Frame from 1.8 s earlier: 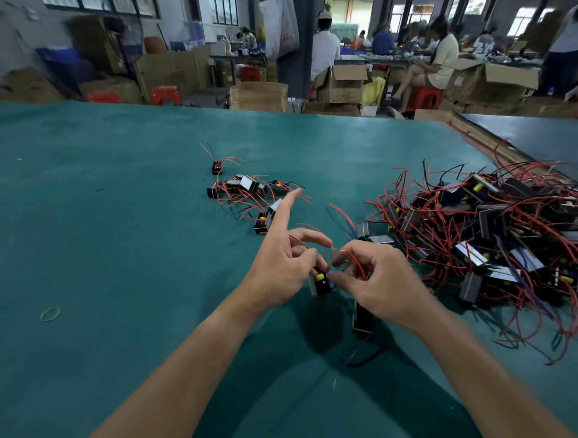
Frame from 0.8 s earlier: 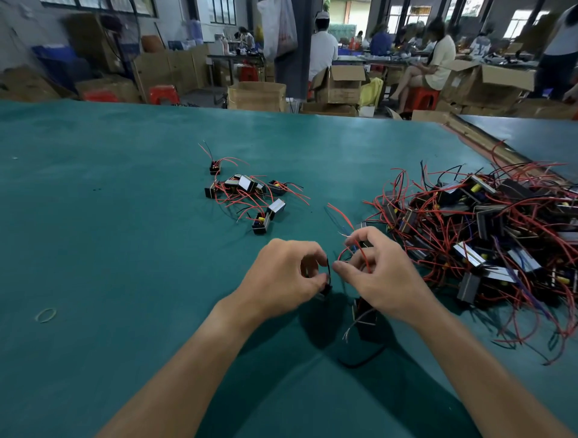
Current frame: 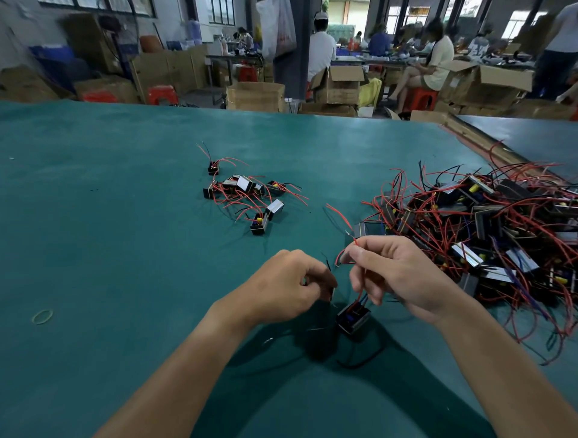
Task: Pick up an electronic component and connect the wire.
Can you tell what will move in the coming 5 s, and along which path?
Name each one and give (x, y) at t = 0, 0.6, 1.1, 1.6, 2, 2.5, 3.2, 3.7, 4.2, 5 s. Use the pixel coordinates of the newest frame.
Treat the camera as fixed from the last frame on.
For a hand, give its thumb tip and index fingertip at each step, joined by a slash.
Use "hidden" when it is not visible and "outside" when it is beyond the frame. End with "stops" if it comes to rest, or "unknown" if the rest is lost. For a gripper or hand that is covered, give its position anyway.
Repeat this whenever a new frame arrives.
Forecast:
small black module with yellow part and wires: (320, 286) (318, 284) (322, 283) (315, 278) (317, 293) (322, 299) (320, 294) (322, 278) (315, 286) (313, 295)
left hand: (315, 285)/(335, 293) (326, 258)/(323, 270) (324, 265)/(334, 259) (331, 291)/(338, 287) (326, 261)/(333, 268) (332, 260)/(336, 263) (321, 248)/(323, 253) (313, 241)/(313, 245) (318, 245)/(317, 249) (331, 261)/(337, 263)
right hand: (347, 247)/(342, 265) (349, 248)/(335, 260) (350, 245)/(333, 262) (351, 245)/(335, 256) (337, 260)/(340, 255) (324, 270)/(337, 260) (321, 284)/(324, 272) (313, 357)/(299, 339) (325, 311)/(343, 322) (338, 254)/(341, 260)

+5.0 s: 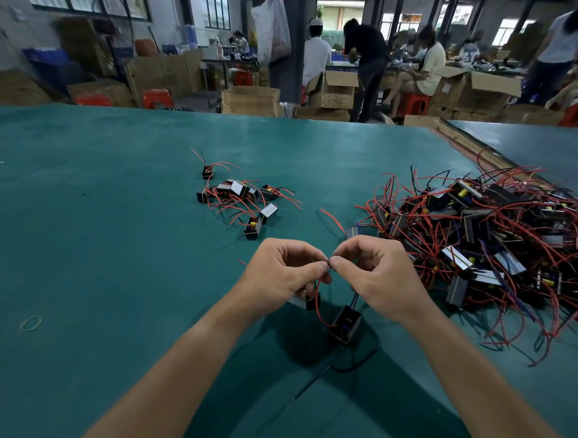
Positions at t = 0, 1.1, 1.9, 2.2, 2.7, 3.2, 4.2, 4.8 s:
left hand: (324, 266)/(329, 268) (320, 269)/(325, 275) (330, 275)/(330, 278) (325, 277)/(328, 286) (324, 276)/(333, 280) (319, 272)/(325, 284) (323, 264)/(326, 271) (328, 273)/(330, 280)
right hand: (330, 259)/(333, 265) (325, 268)/(330, 271) (331, 271)/(333, 281) (327, 271)/(327, 277) (329, 273)/(332, 279) (326, 274)/(329, 276) (331, 257)/(333, 278) (332, 267)/(333, 271)

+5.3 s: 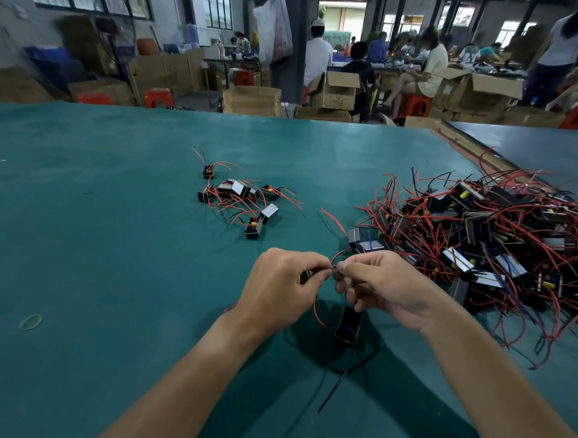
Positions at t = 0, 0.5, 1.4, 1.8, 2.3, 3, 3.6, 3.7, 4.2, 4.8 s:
small black module with yellow part and wires: hidden hidden (300, 294) (300, 293) (301, 284) (307, 296) (310, 283) (311, 284) hidden hidden
black module with blue part and wires: (349, 326) (349, 326) (343, 315) (345, 312) (348, 308) (352, 319) (356, 322) stops
thin straight black sleeve: (332, 391) (332, 391) hidden hidden (361, 239) (349, 255) stops
left hand: (330, 269)/(332, 272) (321, 266)/(324, 277) (304, 251)/(307, 258) (307, 255)/(299, 255) (295, 254)/(281, 238) (316, 275)/(307, 268) (306, 281)/(321, 282) (308, 283)/(323, 282) (315, 280)/(317, 241) (312, 279)/(311, 231)
right hand: (333, 267)/(335, 281) (328, 268)/(333, 278) (355, 398)/(326, 382) (343, 379)/(327, 363) (351, 254)/(338, 250) (343, 256)/(333, 271) (326, 265)/(325, 269) (327, 270)/(323, 274) (317, 283)/(321, 282) (315, 289)/(321, 283)

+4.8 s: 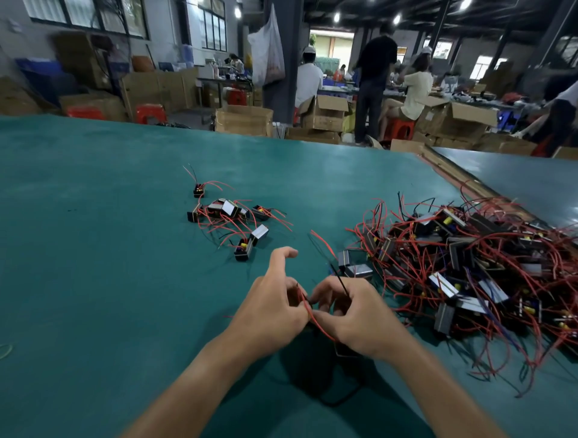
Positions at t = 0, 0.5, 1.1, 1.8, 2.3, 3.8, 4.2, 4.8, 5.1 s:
small black module with yellow part and wires: hidden (307, 311) (309, 324) (297, 325) (303, 327) (297, 331) (295, 336) (300, 335) (312, 329)
black module with blue part and wires: (347, 349) (345, 343) (346, 346) (350, 347) (335, 375) (336, 380) (336, 388) (336, 388) (333, 381)
left hand: (303, 303)/(302, 254) (297, 286)/(312, 283) (305, 278)/(317, 288) (309, 279)/(311, 282) (315, 284)/(317, 286) (315, 288)/(321, 297) (319, 295)/(323, 306) (329, 307)/(328, 315) (322, 294)/(328, 302)
right hand: (306, 314)/(312, 308) (310, 300)/(319, 306) (316, 299)/(324, 307) (338, 279)/(343, 292) (323, 280)/(319, 305) (310, 296)/(314, 286) (315, 294)/(315, 293) (320, 286)/(322, 296) (329, 280)/(331, 287)

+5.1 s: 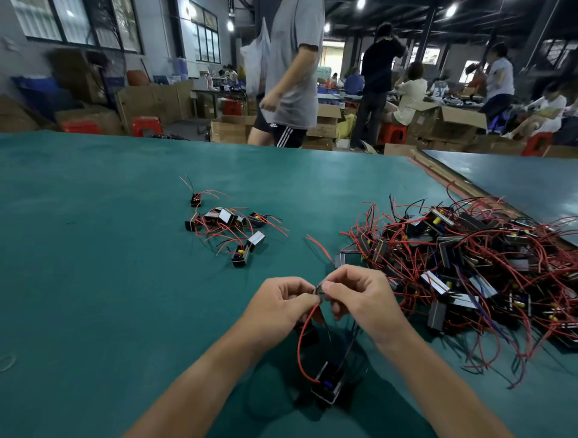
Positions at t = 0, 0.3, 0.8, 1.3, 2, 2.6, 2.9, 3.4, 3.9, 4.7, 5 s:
small black module with yellow part and wires: (306, 332) (296, 335) hidden hidden hidden (282, 341) hidden hidden hidden (287, 340) (287, 339)
black module with blue part and wires: (329, 383) (322, 382) (320, 391) (317, 388) (317, 389) (316, 391) stops
left hand: (315, 298)/(322, 305) (310, 293)/(316, 308) (318, 309)/(311, 326) (314, 299)/(312, 312) (315, 302)/(312, 318) (311, 310)/(313, 320) (321, 313)/(319, 322) (314, 302)/(316, 317) (314, 306)/(316, 320) (312, 306)/(316, 318) (320, 314)/(318, 323)
right hand: (322, 284)/(324, 291) (317, 289)/(318, 292) (313, 302)/(314, 303) (315, 287)/(312, 292) (313, 290)/(328, 310) (316, 301)/(317, 309) (322, 306)/(328, 321) (319, 307)/(313, 296) (319, 307)/(323, 315) (317, 299)/(317, 305) (319, 309)/(325, 316)

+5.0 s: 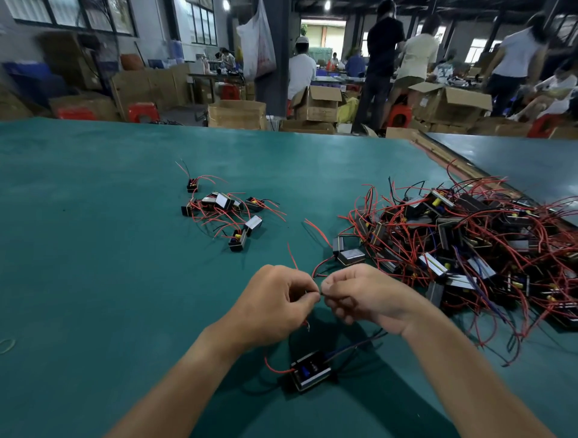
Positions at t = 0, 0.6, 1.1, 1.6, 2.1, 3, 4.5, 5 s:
small black module with yellow part and wires: (284, 319) (283, 317) (276, 312) (269, 307) (261, 305) hidden hidden hidden
black module with blue part and wires: (311, 371) (309, 368) (310, 371) (307, 358) (294, 312) hidden hidden hidden
small black module with yellow part and red leads: (238, 240) (238, 240) (238, 240) (238, 240) (238, 240) (238, 240) (257, 270) (242, 272)
small silver-faced module with red leads: (253, 223) (253, 223) (253, 223) (253, 223) (253, 223) (253, 223) (256, 228) (283, 249)
left hand: (317, 295)/(315, 304) (310, 285)/(314, 295) (320, 297)/(316, 307) (284, 258)/(284, 265) (263, 246)/(266, 251) (268, 242)/(263, 254) (232, 249)/(232, 225) (227, 237)/(228, 235)
right hand: (317, 290)/(322, 297) (316, 286)/(319, 290) (320, 301)/(337, 304) (298, 279)/(300, 276) (269, 314)/(282, 308) (369, 242)/(384, 210) (265, 248)/(250, 219) (267, 253)/(282, 244)

